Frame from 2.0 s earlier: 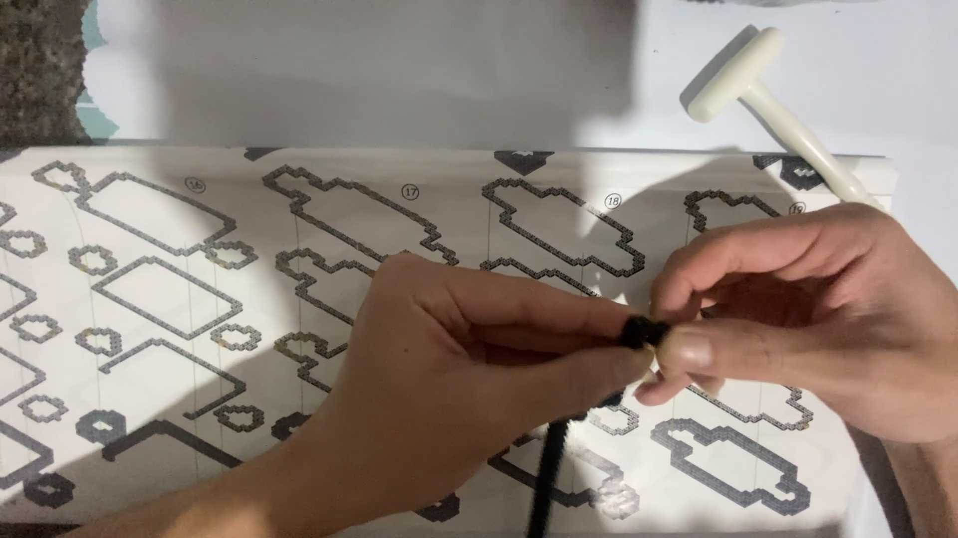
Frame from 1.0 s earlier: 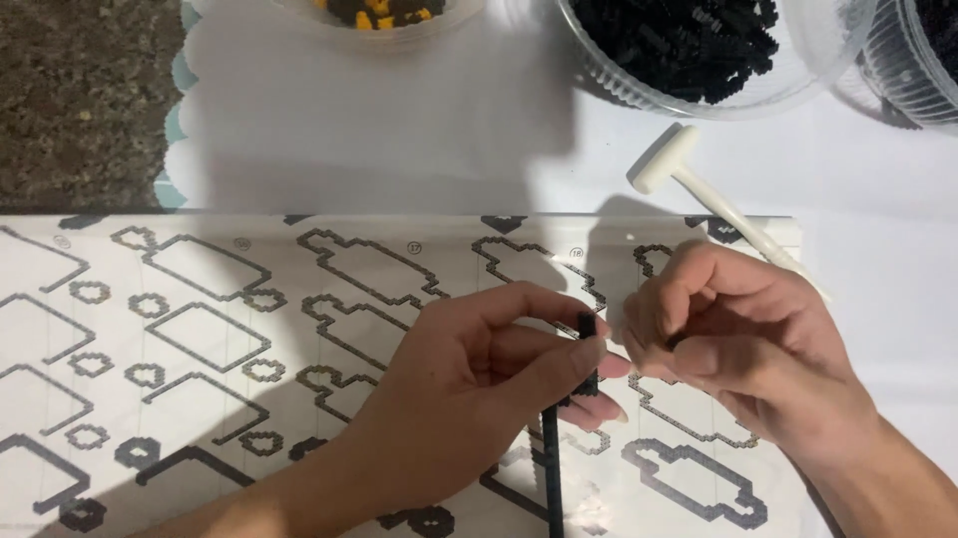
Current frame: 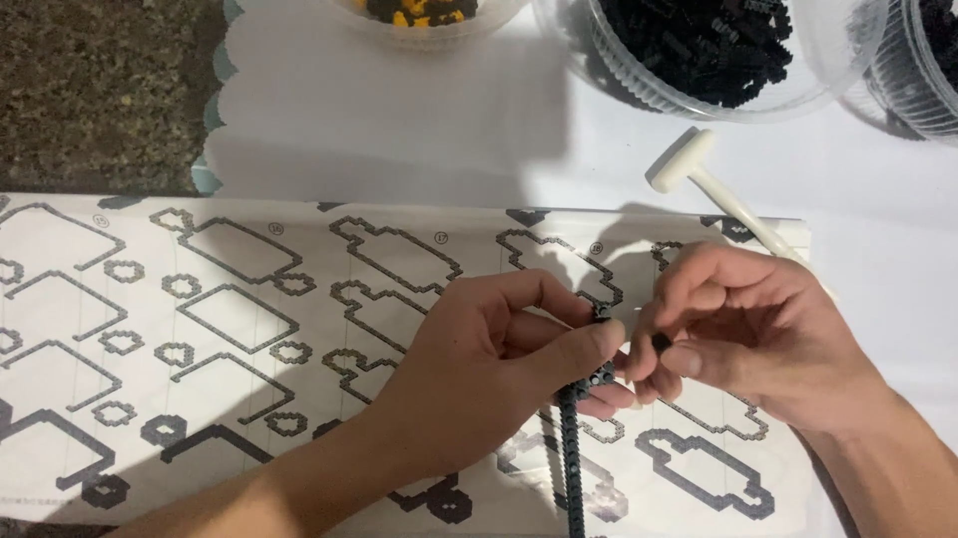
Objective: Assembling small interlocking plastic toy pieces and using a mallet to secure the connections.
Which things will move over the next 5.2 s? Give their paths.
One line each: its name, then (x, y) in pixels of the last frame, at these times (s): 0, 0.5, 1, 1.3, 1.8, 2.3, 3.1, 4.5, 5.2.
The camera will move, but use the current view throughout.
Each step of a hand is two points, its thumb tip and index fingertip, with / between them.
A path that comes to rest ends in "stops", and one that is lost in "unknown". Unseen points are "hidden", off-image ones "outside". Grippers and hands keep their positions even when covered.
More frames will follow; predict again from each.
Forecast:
long zigzag assembly of black blocks: (569, 423) (572, 422) (571, 417) (572, 419) (585, 420) (563, 409) (575, 379) (574, 393) (583, 400)
small black interlocking piece: (660, 342) (676, 333) (679, 326) (676, 318) (716, 259) (667, 305) (648, 303) (645, 318) (644, 325)
left hand: (613, 335)/(581, 351) (616, 339)/(586, 359) (614, 329)/(605, 333) (614, 335)/(608, 328) (612, 324)/(596, 328) (618, 331)/(615, 320) (626, 314)/(649, 278) (613, 331)/(626, 295) (617, 340)/(621, 305)
right hand: (666, 355)/(662, 330) (685, 340)/(651, 330) (678, 322)/(661, 326) (678, 319)/(668, 316) (722, 273)/(698, 240) (679, 316)/(661, 293) (665, 310)/(646, 287) (659, 324)/(640, 306) (658, 330)/(637, 314)

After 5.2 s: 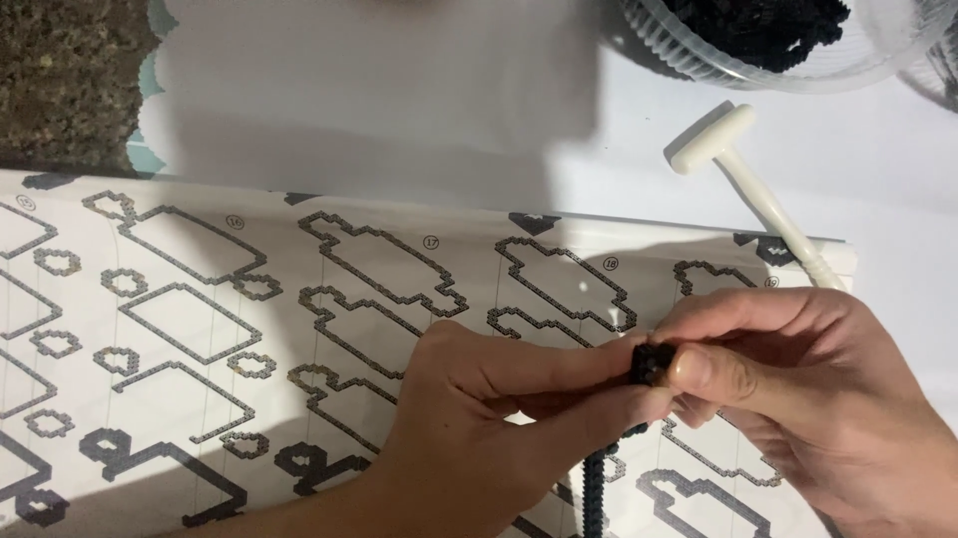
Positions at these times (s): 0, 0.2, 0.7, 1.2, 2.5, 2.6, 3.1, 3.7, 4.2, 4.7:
long zigzag assembly of black blocks: (594, 465) (599, 467) (591, 468) (581, 479) (583, 474) (582, 475) (582, 480) (582, 484) (561, 504) (519, 527)
left hand: (641, 395)/(647, 349) (647, 402)/(651, 352) (640, 400)/(647, 342) (645, 407)/(659, 346) (644, 400)/(659, 354) (645, 400)/(661, 357) (641, 406)/(659, 365) (636, 410)/(649, 368) (645, 415)/(653, 360) (647, 398)/(651, 356)
right hand: (680, 365)/(656, 341) (671, 366)/(648, 349) (671, 358)/(645, 352) (672, 368)/(648, 369) (677, 367)/(653, 363) (679, 368)/(650, 359) (664, 368)/(633, 370) (657, 371)/(634, 370) (655, 372)/(627, 377) (648, 361)/(628, 367)

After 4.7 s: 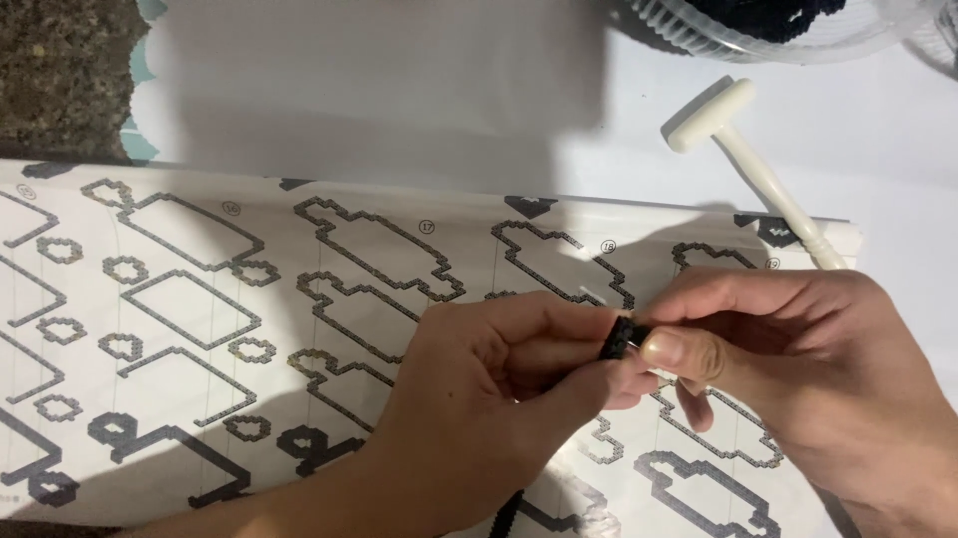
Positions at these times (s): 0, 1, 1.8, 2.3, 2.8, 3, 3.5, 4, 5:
right hand: (642, 341)/(622, 348) (666, 342)/(637, 324) (658, 335)/(635, 322) (658, 334)/(633, 323) (656, 337)/(629, 319) (656, 337)/(631, 319) (661, 340)/(633, 326) (663, 343)/(634, 317) (654, 340)/(629, 338)

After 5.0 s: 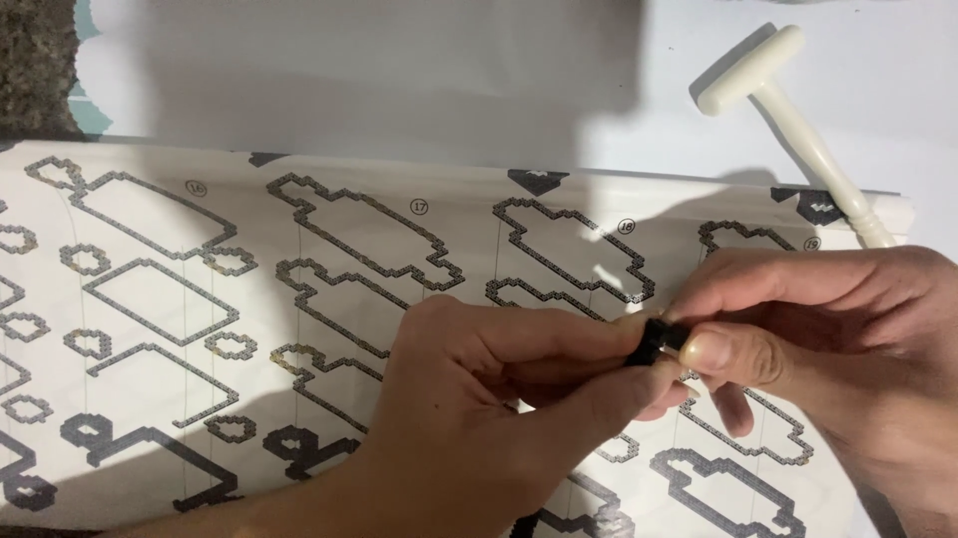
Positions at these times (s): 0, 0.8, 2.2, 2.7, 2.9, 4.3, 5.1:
long zigzag assembly of black blocks: (525, 525) (505, 533) outside outside outside (536, 485) (564, 471)
small black interlocking piece: (677, 336) (679, 342) (671, 340) (668, 337) (676, 340) (750, 309) (701, 355)
left hand: (660, 382)/(671, 335) (662, 385)/(676, 335) (648, 388)/(664, 336) (650, 394)/(655, 336) (658, 390)/(667, 339) (668, 373)/(674, 306) (678, 401)/(667, 336)
right hand: (683, 336)/(651, 332) (684, 348)/(648, 343) (683, 354)/(651, 339) (678, 356)/(651, 336) (691, 364)/(656, 339) (750, 337)/(745, 315) (719, 385)/(709, 354)

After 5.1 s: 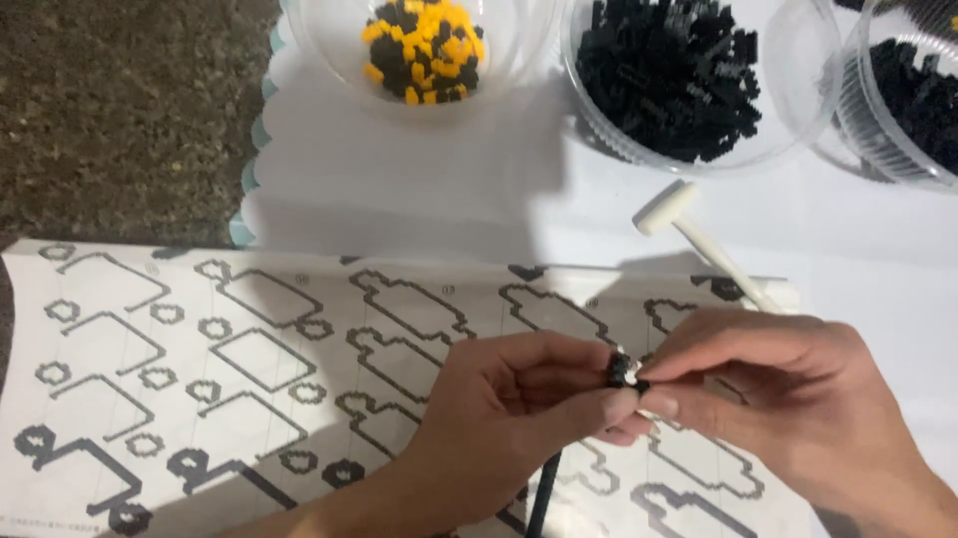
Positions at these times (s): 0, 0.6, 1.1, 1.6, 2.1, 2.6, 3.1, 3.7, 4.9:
small white plastic mallet: (700, 242) (700, 242) (700, 242) (700, 242) (700, 242) (700, 242) (700, 242) (700, 242) (762, 359)
long zigzag assembly of black blocks: (551, 466) (553, 462) (550, 462) (548, 467) (547, 463) (548, 462) (542, 466) (563, 477) (566, 487)
small black interlocking piece: (641, 386) (659, 390) (654, 387) (652, 388) (649, 385) (646, 386) (640, 379) (675, 357) hidden
left hand: (619, 408)/(617, 373) (622, 408)/(615, 367) (622, 420)/(627, 383) (623, 421)/(630, 385) (618, 417)/(623, 383) (614, 419)/(622, 383) (612, 418)/(620, 383) (601, 379)/(623, 340) (603, 386)/(600, 299)
right hand: (655, 406)/(644, 383) (668, 402)/(664, 369) (665, 401)/(656, 367) (666, 404)/(653, 370) (662, 399)/(650, 365) (655, 399)/(641, 380) (646, 392)/(635, 379) (693, 369)/(695, 364) (834, 285)/(860, 362)

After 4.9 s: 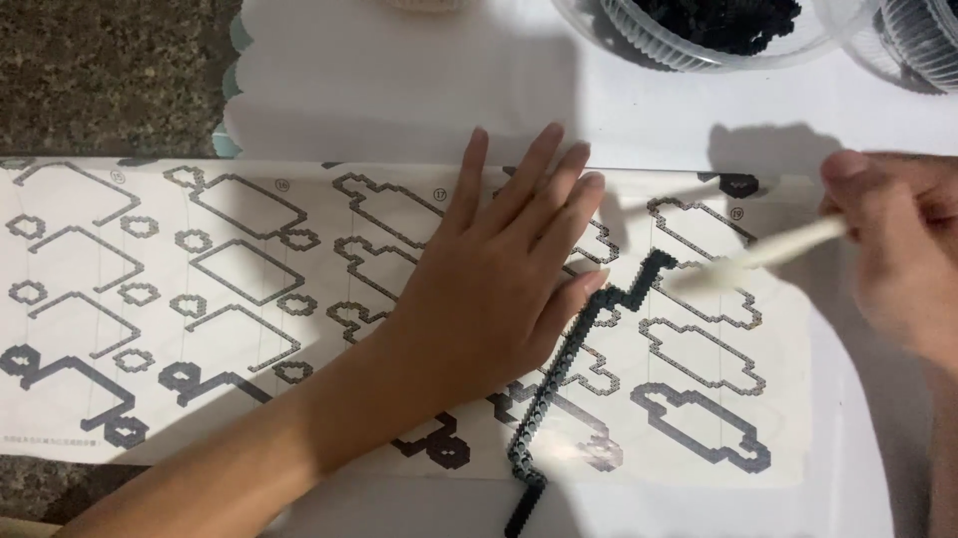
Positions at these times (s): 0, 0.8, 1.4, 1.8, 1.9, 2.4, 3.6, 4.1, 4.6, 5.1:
small white plastic mallet: (771, 251) (682, 270) (742, 239) (821, 228) (756, 228) (826, 232) (680, 119) (692, 114) stops
long zigzag assembly of black blocks: (555, 377) (555, 377) (555, 377) (555, 377) (555, 377) (555, 377) (574, 326) (546, 373) (564, 331) (572, 359)
left hand: (606, 274)/(603, 182) (640, 357)/(598, 180) (640, 351)/(656, 222) (639, 349)/(652, 223) (639, 350)/(653, 221) (637, 352)/(655, 223) (649, 320)/(631, 265) (627, 268)/(599, 269) (632, 266)/(610, 226) (648, 326)/(630, 253)
right hand: (854, 167)/(874, 248) (784, 176)/(787, 254) (854, 133)/(838, 201) (886, 123)/(865, 204) (870, 128)/(848, 193) (857, 143)/(827, 204) (732, 152)/(775, 142) (633, 271)/(619, 242) (634, 258)/(632, 244) (670, 226)/(676, 224)

